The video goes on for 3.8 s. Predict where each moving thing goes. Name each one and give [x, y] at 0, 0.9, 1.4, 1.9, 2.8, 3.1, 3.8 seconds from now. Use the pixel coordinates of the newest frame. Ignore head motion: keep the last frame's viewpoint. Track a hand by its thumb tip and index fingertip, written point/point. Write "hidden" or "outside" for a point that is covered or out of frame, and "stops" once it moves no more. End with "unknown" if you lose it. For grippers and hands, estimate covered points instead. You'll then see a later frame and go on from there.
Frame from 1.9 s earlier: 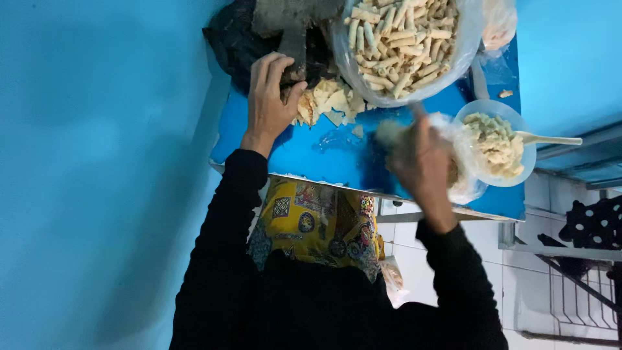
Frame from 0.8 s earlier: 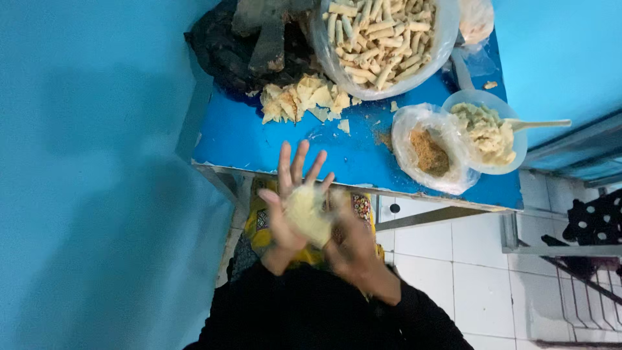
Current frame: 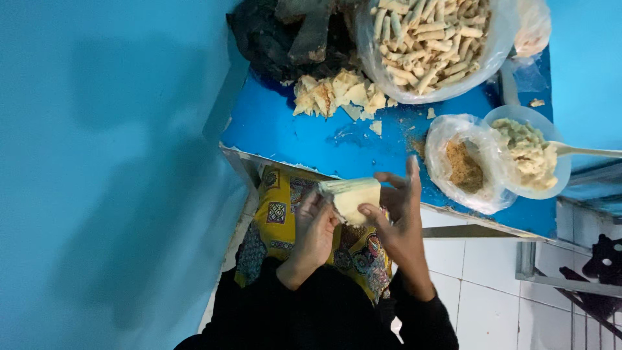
stack of wedge-shaped pastry wrappers: [352, 199] [351, 203] [302, 132] [290, 122] stops
thin pastry wrapper: hidden hidden [454, 160] [382, 172] [370, 163] [372, 165] [387, 178]
left hand: [328, 200]/[332, 191] [351, 215]/[344, 203] [297, 134]/[274, 111] [360, 191]/[364, 182] [347, 173]/[358, 168] [357, 162]/[359, 157] [372, 200]/[378, 186]
right hand: [365, 208]/[419, 161] [374, 217]/[403, 177] [444, 170]/[494, 145] [422, 181]/[406, 158] [382, 173]/[388, 132] [386, 167]/[393, 124] [439, 201]/[450, 168]

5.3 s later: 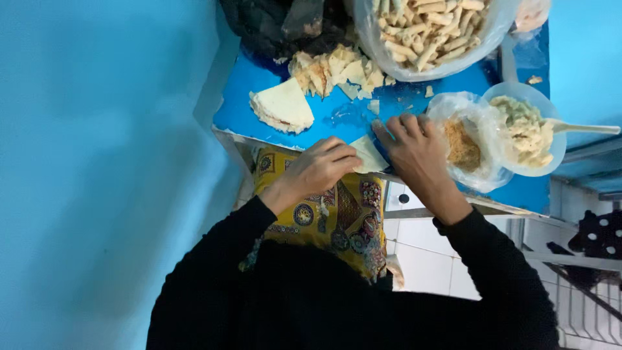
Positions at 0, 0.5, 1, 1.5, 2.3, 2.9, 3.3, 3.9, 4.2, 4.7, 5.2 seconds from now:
thin pastry wrapper: [367, 156] [378, 123] [362, 145] [357, 138] [357, 138] [357, 138] [357, 137] [356, 139] [357, 139] [356, 136] [357, 133]
left hand: [349, 167]/[357, 163] [357, 125]/[367, 117] [335, 156]/[347, 150] [341, 144]/[356, 123] [330, 151]/[338, 143] [332, 147]/[338, 139] [343, 157]/[353, 146] [340, 157]/[327, 139] [342, 160]/[340, 141] [347, 159]/[352, 150] [345, 140]/[351, 139]
right hand: [388, 143]/[377, 121] [396, 118]/[410, 80] [458, 150]/[474, 127] [455, 151]/[468, 122] [362, 137]/[370, 119] [385, 141]/[389, 126] [382, 139]/[383, 119] [380, 144]/[378, 115] [384, 139]/[382, 107] [376, 145]/[371, 110] [362, 143]/[364, 103]

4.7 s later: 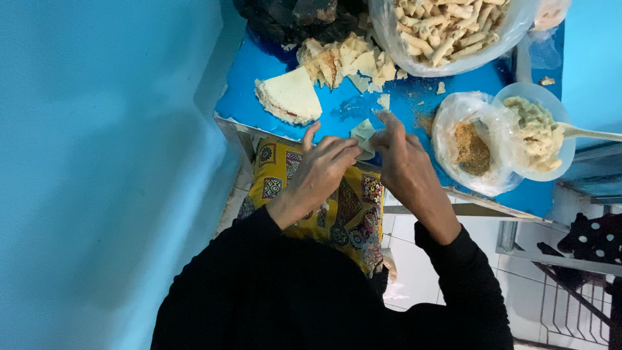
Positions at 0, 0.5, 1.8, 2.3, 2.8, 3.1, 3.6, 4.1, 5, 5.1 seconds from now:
thin pastry wrapper: [363, 139] [364, 136] [361, 137] [364, 134] [364, 126] [360, 133] [362, 131] hidden hidden hidden
left hand: [352, 160]/[358, 152] [351, 141]/[358, 141] [353, 138]/[354, 132] [354, 161]/[350, 135] [311, 113]/[305, 79] [300, 101]/[296, 73] [300, 102]/[296, 76] [273, 87]/[276, 60] [300, 77]/[276, 74] [297, 78]/[287, 80]
right hand: [383, 149]/[381, 115] [368, 146]/[373, 107] [372, 142]/[375, 110] [378, 166]/[377, 137] [385, 146]/[383, 100] [388, 145]/[375, 107] [390, 145]/[379, 112] [448, 35]/outside [321, 86]/[326, 46] [322, 84]/[334, 41]

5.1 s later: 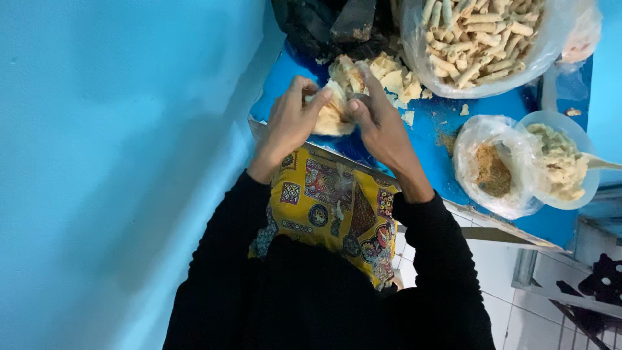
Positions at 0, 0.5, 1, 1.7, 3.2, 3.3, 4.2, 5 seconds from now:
stack of wedge-shaped pastry wrappers: [329, 110] [375, 121] [373, 130] [309, 99] stops
thin translucent pastry wrapper: hidden hidden hidden hidden hidden hidden [433, 107] [365, 106]
left hand: [328, 94]/[317, 96] [360, 107]/[370, 83] [361, 125]/[351, 87] [297, 80]/[298, 57] [365, 160]/[368, 151] [364, 163]/[368, 157] [369, 172]/[373, 153] [373, 173]/[380, 162]
right hand: [351, 102]/[366, 63] [388, 127]/[396, 90] [378, 143]/[388, 104] [322, 110]/[327, 68] [393, 160]/[412, 128] [383, 159]/[401, 126] [449, 110]/[476, 86] [569, 221]/[569, 184]

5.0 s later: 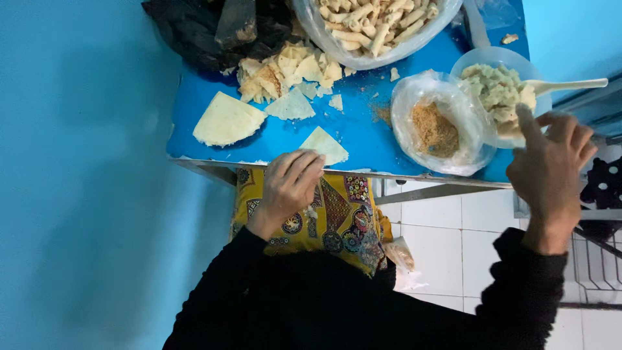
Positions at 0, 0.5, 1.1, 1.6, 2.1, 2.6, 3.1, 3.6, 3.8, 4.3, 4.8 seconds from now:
left hand: [322, 170]/[324, 157] [314, 170]/[310, 153] [314, 169]/[311, 155] [314, 170]/[311, 156] [312, 170]/[310, 157] [291, 157]/[287, 151] [300, 157]/[291, 155] [306, 152]/[302, 149] [309, 158]/[311, 150] [316, 168]/[318, 153] [311, 157]/[317, 149]
right hand: [527, 157]/[516, 120] [522, 153]/[508, 142] [336, 151]/[310, 130] [340, 149]/[322, 125] [447, 129]/[436, 122] [428, 123]/[431, 105] [328, 165]/[305, 147] [347, 140]/[344, 120] [347, 145]/[345, 118] [349, 152]/[342, 112] [334, 165]/[321, 126]

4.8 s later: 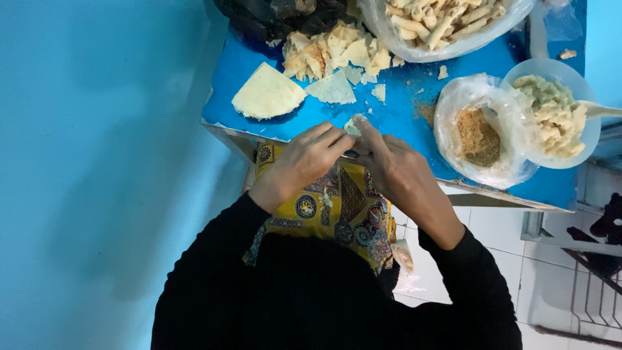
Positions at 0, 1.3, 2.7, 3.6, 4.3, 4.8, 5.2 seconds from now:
thin translucent pastry wrapper: [331, 88] [331, 88] [336, 106] [349, 134] [349, 130] [349, 129] [340, 134]
left hand: [341, 148]/[349, 141] [338, 139]/[345, 128] [326, 127]/[332, 119] [338, 159]/[345, 144] [336, 152]/[348, 140] [336, 153]/[344, 141] [327, 150]/[330, 135]
right hand: [364, 160]/[361, 119] [365, 136]/[366, 104] [422, 73]/[423, 36] [375, 128]/[366, 116] [394, 77]/[373, 65] [375, 37]/[356, 9] [356, 129]/[360, 81]

